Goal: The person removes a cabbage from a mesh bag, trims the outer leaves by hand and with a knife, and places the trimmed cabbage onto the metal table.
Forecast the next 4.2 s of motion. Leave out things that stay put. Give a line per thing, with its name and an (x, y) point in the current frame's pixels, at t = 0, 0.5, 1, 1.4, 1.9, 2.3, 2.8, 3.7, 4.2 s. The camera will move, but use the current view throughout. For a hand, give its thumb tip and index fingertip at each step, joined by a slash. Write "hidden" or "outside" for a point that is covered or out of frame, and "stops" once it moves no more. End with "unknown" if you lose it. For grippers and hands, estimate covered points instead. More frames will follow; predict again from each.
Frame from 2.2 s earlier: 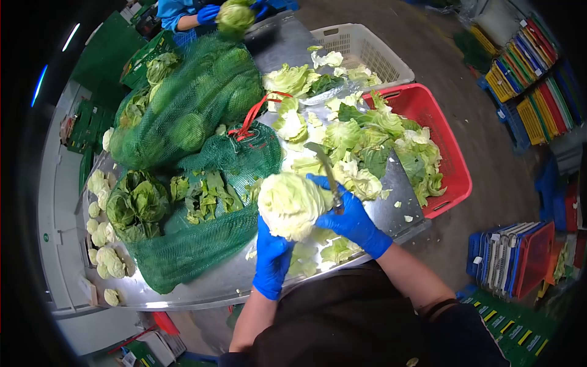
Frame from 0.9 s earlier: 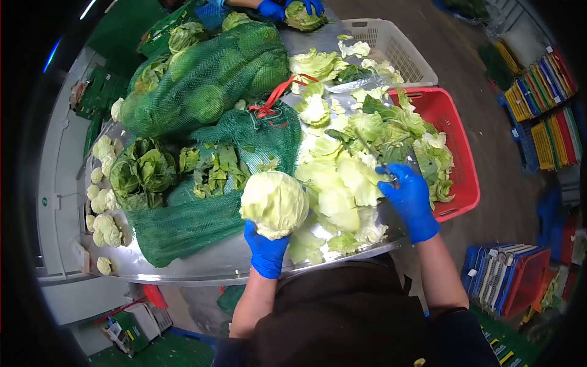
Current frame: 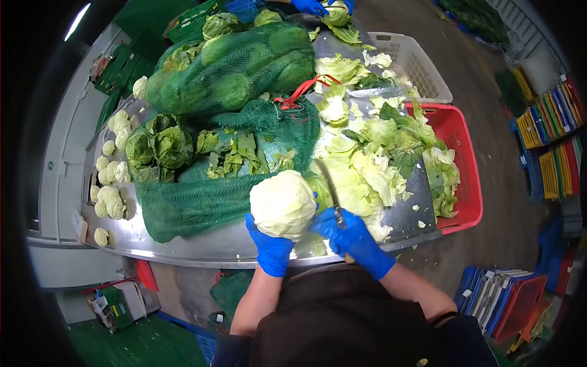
pale trimmed cabbage: (283, 205) (264, 215) (263, 228) (250, 218) (185, 223) (131, 211) (123, 196) stops
leafy green cabbage: (172, 147) (172, 147) (172, 147) (172, 147) (172, 147) (172, 147) (172, 147) (188, 170) (196, 176)
curved knife: (333, 197) (311, 186) (310, 215) (293, 176) (325, 203) (361, 184) (329, 181) (366, 175) (363, 173)
left hand: (245, 213)/(274, 185) (235, 218)/(265, 192) (213, 230)/(247, 187) (206, 228)/(234, 188) (151, 223)/(159, 202) (113, 219)/(117, 206) (111, 166)/(116, 157) (195, 171)/(165, 156) (179, 181)/(169, 168)
right hand: (318, 226)/(319, 225) (314, 208)/(318, 199) (290, 240)/(291, 223) (268, 219)/(268, 209) (318, 194)/(317, 196) (364, 163)/(361, 166) (329, 165)/(329, 167) (355, 188)/(354, 188) (353, 187)/(350, 187)

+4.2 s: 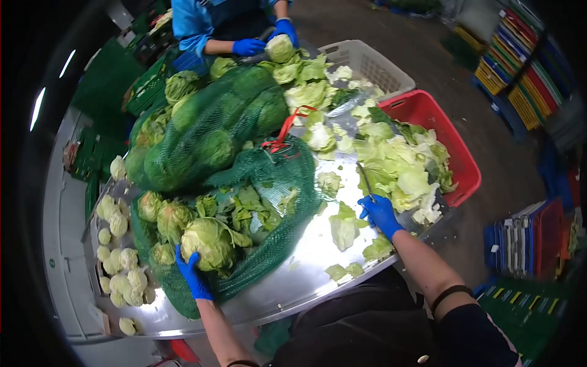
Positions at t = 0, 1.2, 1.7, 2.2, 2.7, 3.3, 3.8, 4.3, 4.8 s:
leafy green cabbage: (208, 243) (343, 210) (341, 199) (342, 205) (354, 217) (341, 231) (344, 227) (343, 226) (342, 234)
curved knife: (367, 186) (366, 220) (364, 205) (363, 213) hidden hidden (367, 192) (351, 211) (361, 187)
left hand: (196, 254)/(179, 244) (357, 225)/(320, 186) (357, 199)/(323, 172) (354, 209)/(322, 174) (368, 226)/(317, 205) (341, 245)/(317, 209) (348, 233)/(318, 214) (342, 230)/(325, 210) (340, 244)/(319, 215)
right hand: (363, 202)/(360, 203) (370, 219)/(373, 214) (366, 204)/(368, 200) (366, 215)/(366, 209) (389, 219)/(390, 211) (370, 202)/(374, 179) (366, 216)/(367, 201) (366, 220)/(371, 190) (360, 194)/(368, 177)

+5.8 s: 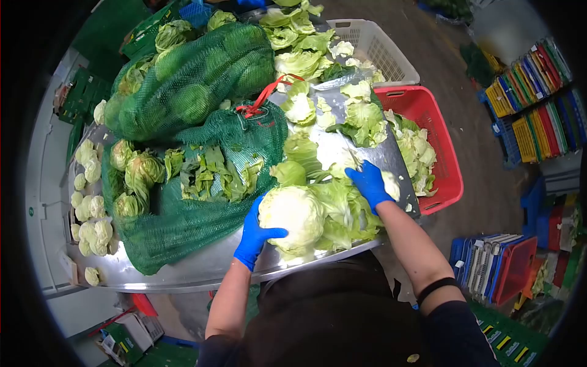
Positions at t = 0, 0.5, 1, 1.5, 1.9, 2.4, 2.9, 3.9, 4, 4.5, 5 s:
leafy green cabbage: (292, 217) (311, 191) (316, 172) (302, 194) (320, 179) (324, 178) (318, 170) (314, 186) (316, 190) (317, 189) (320, 184)
curved knife: (354, 161) (328, 159) (317, 166) (332, 158) (343, 153) (354, 148) (323, 160) (315, 173) (320, 170) (321, 172) (328, 138)
left hand: (288, 233)/(272, 195) (313, 214)/(281, 172) (331, 197)/(286, 154) (309, 226)/(272, 174) (325, 201)/(285, 166) (328, 200)/(305, 145) (330, 189)/(288, 155) (324, 211)/(283, 166) (323, 212)/(283, 166) (321, 214)/(284, 168) (333, 202)/(306, 145)
right hand: (346, 171)/(354, 165) (323, 183)/(332, 165) (327, 179)/(341, 147) (353, 153)/(365, 149) (329, 163)/(335, 153) (351, 154)/(359, 158) (329, 178)/(338, 142) (317, 191)/(336, 154) (332, 185)/(337, 166) (334, 187)/(338, 166) (326, 160)/(331, 149)

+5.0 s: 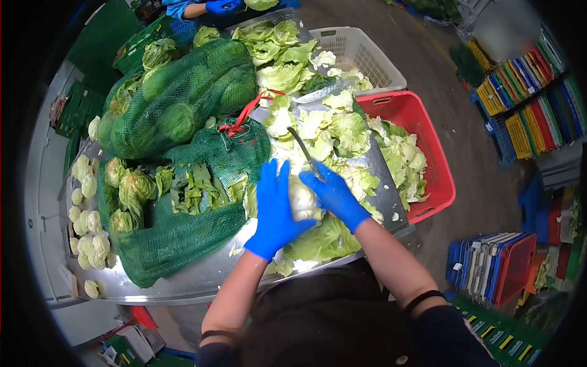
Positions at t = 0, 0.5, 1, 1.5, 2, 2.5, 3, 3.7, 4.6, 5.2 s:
leafy green cabbage: (298, 199) (275, 207) (290, 237) (309, 204) (314, 190) (314, 203) (300, 217) (297, 218) (290, 223) (296, 232)
curved knife: (305, 153) (312, 161) (318, 169) (324, 176) (315, 182) (331, 155) (327, 172) (320, 198) hidden hidden
left hand: (312, 216)/(281, 162) (285, 220)/(252, 176) (259, 231)/(284, 219) (318, 229)/(292, 186) (326, 216)/(293, 169) (325, 227)/(295, 184) (311, 246)/(275, 206) (301, 231)/(274, 196) (294, 234)/(268, 199) (298, 253)/(280, 204)
right hand: (303, 176)/(310, 164) (308, 206)/(315, 183) (339, 184)/(345, 163) (321, 200)/(326, 182) (328, 199)/(335, 171) (336, 167)/(341, 170) (312, 223)/(329, 201) (318, 219)/(320, 207) (316, 220)/(322, 201) (309, 217)/(316, 192)

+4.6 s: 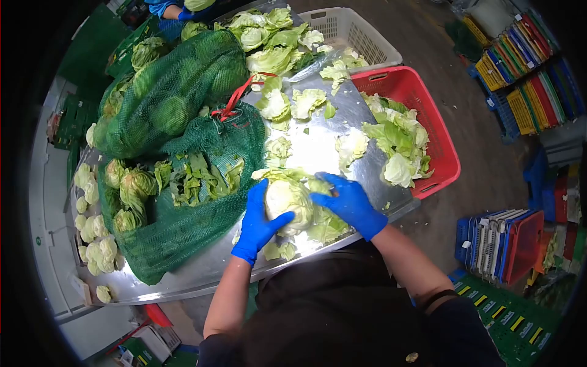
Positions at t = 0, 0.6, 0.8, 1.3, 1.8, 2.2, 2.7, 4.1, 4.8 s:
leafy green cabbage: (288, 204) (295, 212) (288, 220) (286, 213) (286, 220) (293, 228) (276, 227) (300, 199) (297, 187)
curved knife: hidden hidden hidden hidden hidden hidden hidden (308, 179) (292, 178)
left hand: (293, 215)/(264, 181) (299, 234)/(277, 185) (289, 247)/(265, 195) (302, 230)/(266, 192) (302, 232)/(262, 192) (307, 250)/(264, 207) (261, 229)/(244, 205) (322, 214)/(272, 183) (318, 197)/(274, 173)
right hand: (314, 199)/(319, 178) (307, 196)/(313, 170) (314, 179)/(321, 176) (304, 200)/(303, 196) (299, 202)/(295, 193) (278, 219)/(280, 198) (315, 190)/(318, 180) (316, 200)/(326, 164) (311, 185)/(308, 160)

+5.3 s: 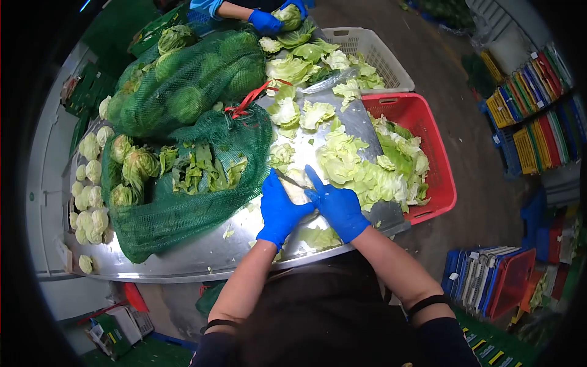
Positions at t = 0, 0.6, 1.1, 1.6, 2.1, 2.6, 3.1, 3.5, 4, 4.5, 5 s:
leafy green cabbage: (296, 190) (290, 218) (289, 215) (279, 206) (277, 204) (279, 207) (279, 210) (274, 222) (273, 220) (261, 217) (257, 217)
curved knife: (294, 183) (296, 186) (298, 189) (282, 199) (277, 198) (306, 200) (302, 203) (298, 206) (275, 197) (263, 208) (286, 188)
left hand: (312, 202)/(273, 169) (298, 241)/(266, 200) (297, 239)/(273, 196) (292, 226)/(263, 190) (293, 221)/(260, 190) (291, 221)/(258, 189) (291, 229)/(260, 195) (290, 234)/(249, 204) (291, 239)/(260, 208) (281, 236)/(247, 201) (275, 238)/(239, 202)
right hand: (308, 195)/(309, 169) (338, 158)/(345, 155) (300, 194)/(306, 189) (284, 221)/(295, 190) (285, 218)/(282, 184) (300, 204)/(293, 188) (308, 200)/(314, 179) (287, 219)/(296, 195) (281, 215)/(289, 198) (284, 222)/(281, 199) (285, 212)/(296, 181)

